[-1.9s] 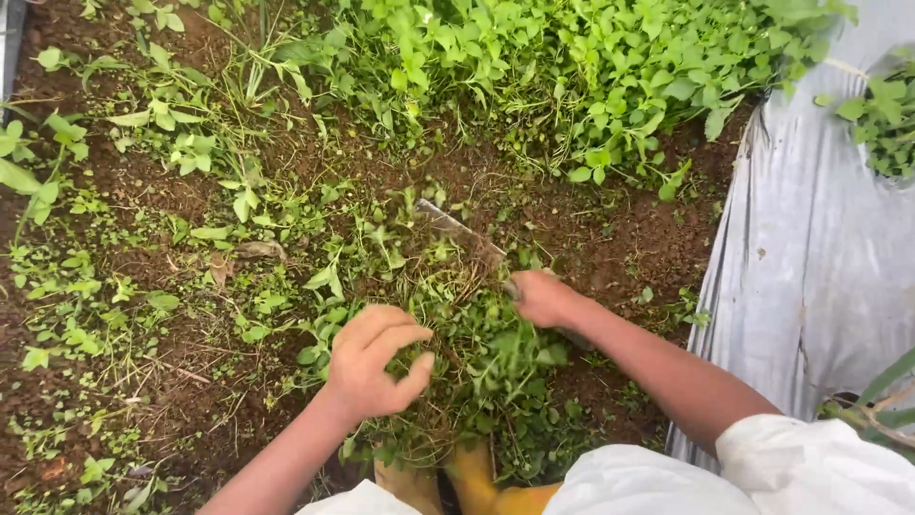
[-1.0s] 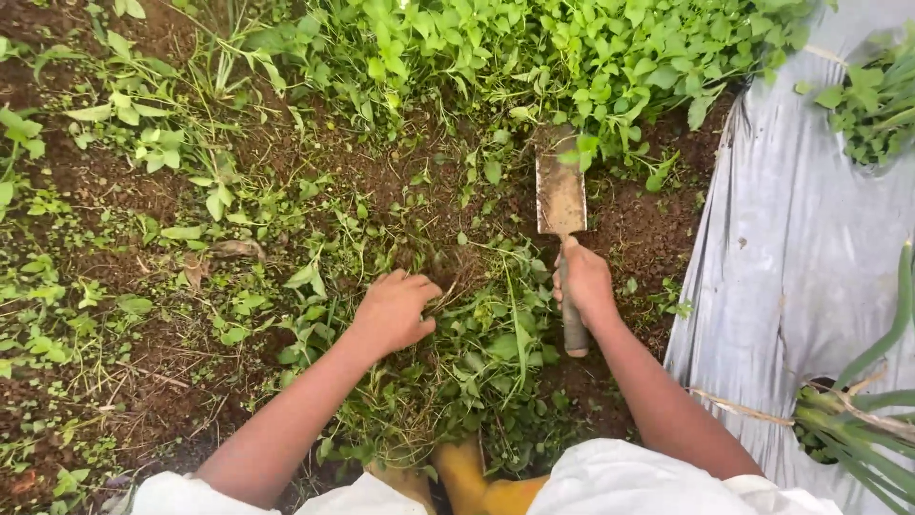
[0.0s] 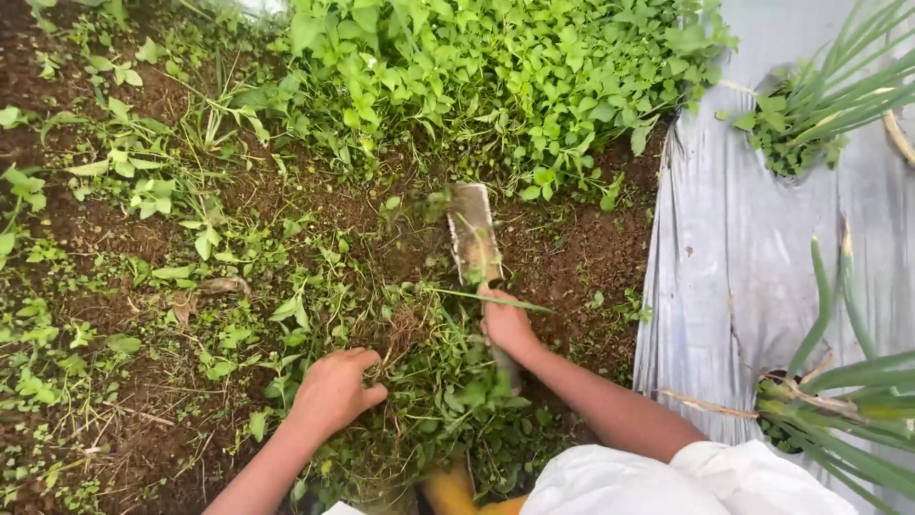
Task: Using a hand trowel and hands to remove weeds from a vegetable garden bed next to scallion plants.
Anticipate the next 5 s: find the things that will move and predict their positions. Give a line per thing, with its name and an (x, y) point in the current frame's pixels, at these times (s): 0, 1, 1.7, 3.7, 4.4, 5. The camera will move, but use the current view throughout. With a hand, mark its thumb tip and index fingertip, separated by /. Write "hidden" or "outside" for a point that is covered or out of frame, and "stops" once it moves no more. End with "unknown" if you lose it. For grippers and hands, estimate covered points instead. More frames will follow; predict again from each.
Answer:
flat-bladed hand trowel: (482, 267) (458, 293) (489, 257) (407, 300) (496, 263) (507, 259)
pile of cut weeds: (433, 386) (431, 400) (444, 403) (391, 422) (451, 410) (477, 394)
left hand: (379, 390)/(372, 378) (363, 453)/(361, 410) (448, 388)/(444, 326) outside (436, 428)/(421, 364) (478, 409)/(490, 333)
right hand: (489, 298)/(475, 303) (464, 320)/(476, 337) (484, 284)/(489, 296) (438, 348)/(447, 345) (498, 309)/(498, 310) (507, 296)/(511, 297)

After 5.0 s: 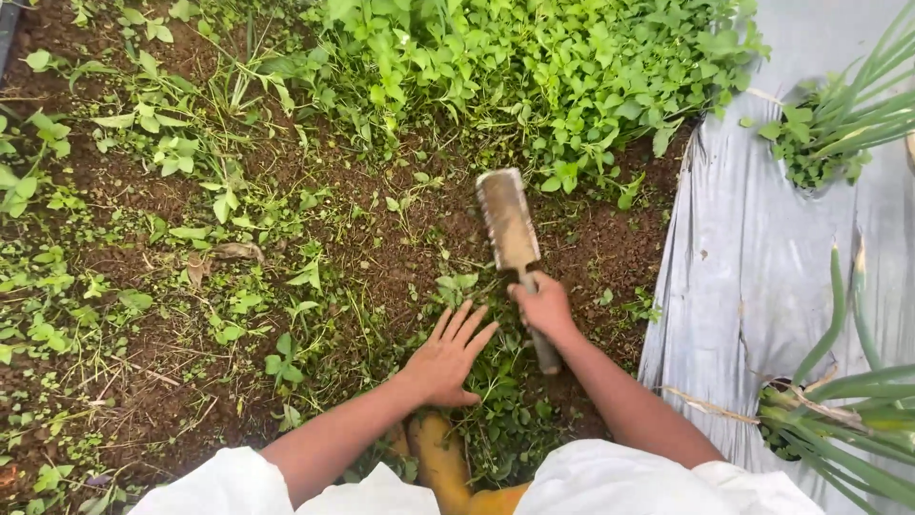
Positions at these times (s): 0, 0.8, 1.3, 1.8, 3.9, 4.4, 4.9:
flat-bladed hand trowel: (516, 255) (471, 272) (431, 312) (423, 290) (511, 194) (506, 197) (495, 193)
pile of cut weeds: (479, 386) (398, 427) hidden hidden hidden hidden hidden
left hand: (479, 402)/(496, 327) (354, 439)/(355, 422) unknown
right hand: (514, 292)/(517, 293) (478, 305)/(484, 319) (450, 345)/(460, 352) (444, 325)/(454, 334) (515, 232)/(511, 230) (507, 232)/(509, 227) (495, 234)/(501, 226)

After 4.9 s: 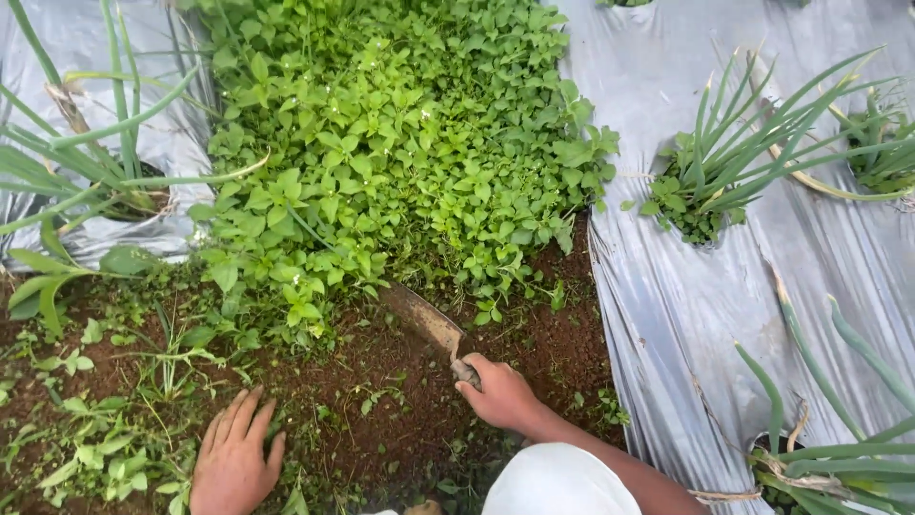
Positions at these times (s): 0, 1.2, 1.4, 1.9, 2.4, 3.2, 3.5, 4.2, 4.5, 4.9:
flat-bladed hand trowel: (445, 340) (478, 320) (486, 327) (469, 359) (495, 329) (467, 346) (583, 302) (561, 282) (564, 281) (543, 288)
left hand: (288, 437)/(275, 400) (325, 309)/(340, 311) (333, 318)/(351, 320) (354, 348)/(366, 353) (351, 329)/(294, 309) (366, 315)/(374, 311) (351, 330)/(361, 324) (378, 342)/(389, 337) (420, 336)/(402, 309) (484, 299)/(469, 269)
right hand: (459, 384)/(463, 366) (488, 365)/(490, 347) (488, 367)/(494, 353) (485, 389)/(482, 379) (505, 360)/(503, 356) (488, 368)/(485, 364) (541, 339)/(539, 333) (523, 322)/(522, 326) (525, 315)/(535, 320) (524, 319)/(527, 326)

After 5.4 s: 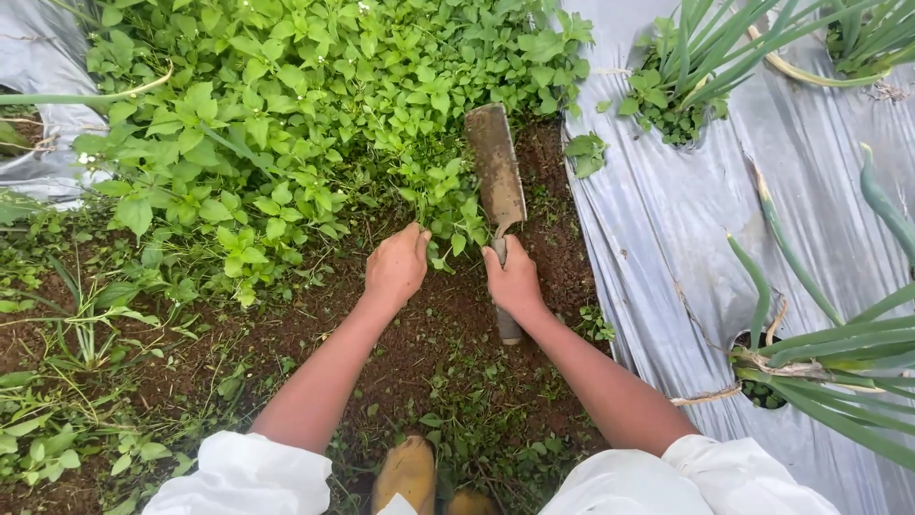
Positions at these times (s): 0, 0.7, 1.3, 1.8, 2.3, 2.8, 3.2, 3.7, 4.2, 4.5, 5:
flat-bladed hand trowel: (502, 207) (484, 256) (488, 238) (435, 270) (395, 335) (411, 362) (409, 393) (409, 396) (443, 455) (505, 457) (522, 449)
leafy weed clump: (446, 203) (427, 203) (428, 213) hidden hidden hidden hidden hidden hidden hidden hidden
small bunch of loose weeds: hidden hidden hidden hidden hidden hidden hidden (385, 460) (376, 513) (423, 482) (435, 511)
left hand: (425, 235)/(421, 243) (397, 258)/(405, 268) (340, 277)/(342, 253) unknown
right hand: (492, 252)/(502, 245) (477, 287)/(474, 295) (473, 280)/(470, 285) (441, 310)/(454, 312) (416, 365)/(422, 362) (438, 395)/(442, 394) (442, 411)/(450, 411) (456, 436)/(453, 445) (487, 473)/(495, 474) (525, 493)/(530, 494) (522, 504)/(529, 478)

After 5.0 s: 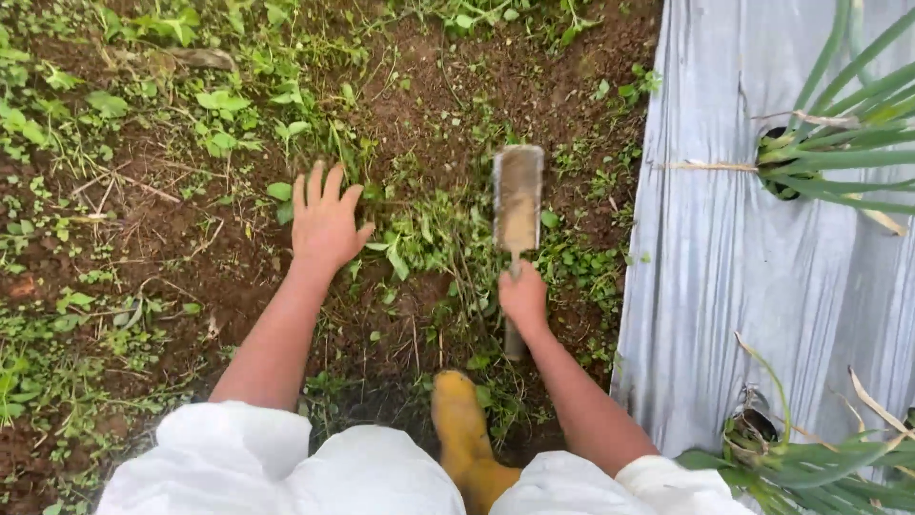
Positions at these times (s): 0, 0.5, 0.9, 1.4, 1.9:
flat-bladed hand trowel: (516, 236) (454, 256) (427, 256) (515, 236) (518, 271)
small bunch of loose weeds: (426, 240) (413, 279) (392, 300) (426, 297) (407, 338)
left hand: (371, 224)/(355, 186) (392, 317)/(392, 309) (382, 271)/(338, 214) (413, 373)/(394, 337) (359, 412)/(357, 379)
right hand: (500, 279)/(511, 270) (471, 300)/(473, 296) (452, 304)/(453, 297) (498, 288)/(503, 297) (504, 312)/(509, 312)

